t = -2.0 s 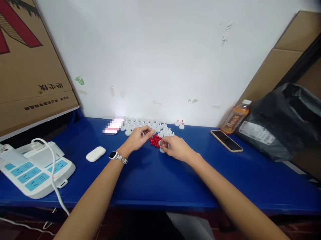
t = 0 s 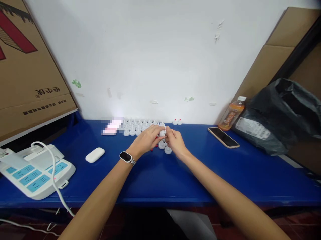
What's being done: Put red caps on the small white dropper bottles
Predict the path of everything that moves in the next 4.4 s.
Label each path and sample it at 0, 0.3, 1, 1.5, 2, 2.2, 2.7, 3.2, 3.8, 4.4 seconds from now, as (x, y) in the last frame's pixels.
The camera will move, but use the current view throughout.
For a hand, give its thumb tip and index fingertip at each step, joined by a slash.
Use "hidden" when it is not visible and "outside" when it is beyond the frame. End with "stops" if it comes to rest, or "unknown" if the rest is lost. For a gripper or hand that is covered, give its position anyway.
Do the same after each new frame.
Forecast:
small white dropper bottle: (162, 133) (163, 131) (153, 132) (158, 144) (159, 141) (159, 141) (158, 141) (162, 143) hidden hidden
small white dropper bottle: (175, 122) (175, 122) (175, 122) (175, 122) (175, 122) (175, 122) (175, 122) (175, 122) (176, 121) (161, 129)
left hand: (164, 137)/(166, 130) (165, 132)/(165, 128) (154, 135)/(154, 128) (152, 129)/(152, 136) (151, 155)/(145, 148) (152, 155)/(146, 151) (150, 145)/(149, 146) (148, 137)/(146, 138) (168, 131)/(168, 132) (166, 134)/(163, 126)
right hand: (166, 125)/(168, 136) (169, 123)/(170, 135) (157, 126)/(155, 130) (158, 138)/(159, 140) (161, 147)/(158, 146) (158, 147)/(157, 147) (158, 142)/(159, 146) (171, 129)/(172, 135) (176, 122)/(177, 119) (165, 125)/(166, 127)

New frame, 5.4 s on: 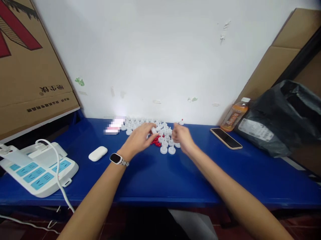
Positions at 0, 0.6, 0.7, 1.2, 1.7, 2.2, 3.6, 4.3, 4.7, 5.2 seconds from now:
small white dropper bottle: (154, 131) (146, 142) (146, 141) (146, 142) hidden hidden hidden hidden hidden hidden
small white dropper bottle: (182, 123) (182, 123) (182, 123) (182, 123) (182, 123) (181, 121) (152, 141) (154, 149) stops
left hand: (158, 134)/(157, 128) (151, 147)/(148, 141) (150, 145)/(148, 140) (146, 144)/(146, 140) (157, 133)/(159, 134) (175, 131)/(174, 133) (154, 144)/(154, 138) (157, 152)/(155, 144) (157, 148)/(154, 148) (157, 147)/(155, 144)
right hand: (175, 119)/(177, 132) (155, 130)/(157, 133) (157, 131)/(159, 134) (163, 131)/(164, 135) (182, 127)/(181, 128) (182, 120)/(182, 120) (163, 131)/(166, 133) (161, 141)/(162, 136) (163, 140)/(163, 138) (162, 135)/(163, 133)

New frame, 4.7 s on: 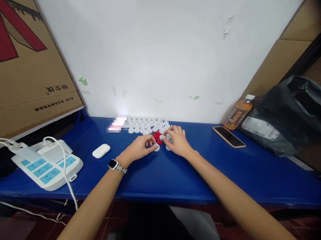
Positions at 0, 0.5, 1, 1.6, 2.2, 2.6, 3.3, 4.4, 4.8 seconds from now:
left hand: (158, 146)/(156, 146) (158, 145)/(156, 142) (158, 144)/(159, 144) (159, 133)/(158, 134) (163, 130)/(162, 132) (163, 131)/(163, 132) (171, 129)/(170, 129) (158, 129)/(156, 132) (154, 129)/(152, 131)
right hand: (164, 138)/(164, 136) (163, 133)/(164, 132) (164, 134)/(164, 131) (171, 130)/(169, 130) (170, 122)/(170, 122) (171, 115)/(170, 116) (176, 130)/(176, 132) (171, 132)/(169, 131) (168, 135)/(166, 136)

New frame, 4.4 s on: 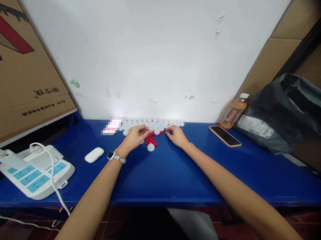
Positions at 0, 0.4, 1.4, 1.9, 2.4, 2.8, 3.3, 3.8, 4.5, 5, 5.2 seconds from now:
small white dropper bottle: (151, 147) (151, 147) (150, 137) (148, 136) (152, 140) (154, 140) (154, 138) (164, 135) hidden hidden hidden
left hand: (152, 131)/(150, 134) (148, 131)/(147, 133) (154, 138)/(153, 142) (152, 136)/(148, 143) (156, 144)/(156, 141) (158, 143)/(158, 138) (158, 141)/(158, 136) (155, 139)/(155, 131) (144, 142)/(142, 139) (146, 142)/(143, 138) (145, 145)/(142, 139)
right hand: (167, 133)/(165, 132) (163, 136)/(162, 137) (156, 139)/(156, 140) (157, 147)/(157, 148) (156, 136)/(157, 137) (155, 135)/(157, 137) (159, 131)/(160, 140) (163, 133)/(168, 134) (155, 145)/(155, 144) stops

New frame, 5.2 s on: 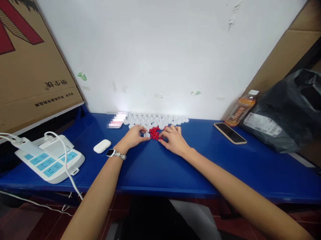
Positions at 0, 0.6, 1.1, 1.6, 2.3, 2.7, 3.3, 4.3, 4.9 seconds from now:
small white dropper bottle: (147, 135) (148, 135) (151, 127) (158, 134) (160, 134) (160, 133) (162, 133) (170, 135) hidden
left hand: (150, 138)/(147, 133) (151, 137)/(148, 134) (154, 127)/(156, 126) (160, 138)/(163, 128) (162, 139)/(164, 128) (165, 137)/(165, 126) (167, 137)/(165, 126) (146, 126)/(146, 126) (149, 129)/(149, 129)
right hand: (159, 140)/(160, 139) (158, 141)/(158, 139) (159, 135)/(160, 136) (162, 128)/(163, 129) (161, 129)/(163, 132) (162, 127)/(164, 131) (167, 124)/(167, 135) (170, 133)/(171, 134) (162, 138)/(162, 138)

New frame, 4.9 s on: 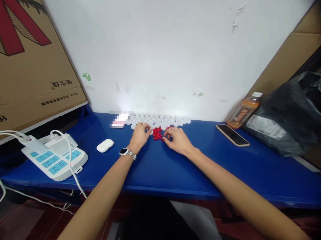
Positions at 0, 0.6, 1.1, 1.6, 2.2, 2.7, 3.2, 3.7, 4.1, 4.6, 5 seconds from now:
small white dropper bottle: (149, 132) (159, 132) (161, 137) (161, 137) (168, 134) (172, 130) hidden hidden hidden hidden hidden
small white dropper bottle: hidden hidden hidden hidden hidden hidden (153, 127) (155, 130) (155, 132) (156, 135) (159, 135)
small red cap: hidden hidden hidden hidden hidden hidden hidden hidden (162, 136) (164, 129) (161, 127)
left hand: (152, 129)/(151, 129) (161, 130)/(162, 133) (165, 141)/(167, 133) (165, 141)/(166, 130) (162, 136)/(162, 124) (155, 130)/(155, 126) (156, 131)/(155, 128) (159, 130)/(160, 134) (160, 134)/(162, 130) (162, 137)/(156, 140) (164, 137)/(160, 141)
right hand: (164, 138)/(165, 139) (165, 135)/(165, 136) (165, 130)/(166, 132) (165, 131)/(167, 138) (171, 131)/(173, 131) (175, 131)/(175, 129) (164, 123)/(164, 126) (164, 130)/(163, 134) (165, 137)/(165, 139) (164, 129)/(164, 129) (162, 125)/(162, 127)

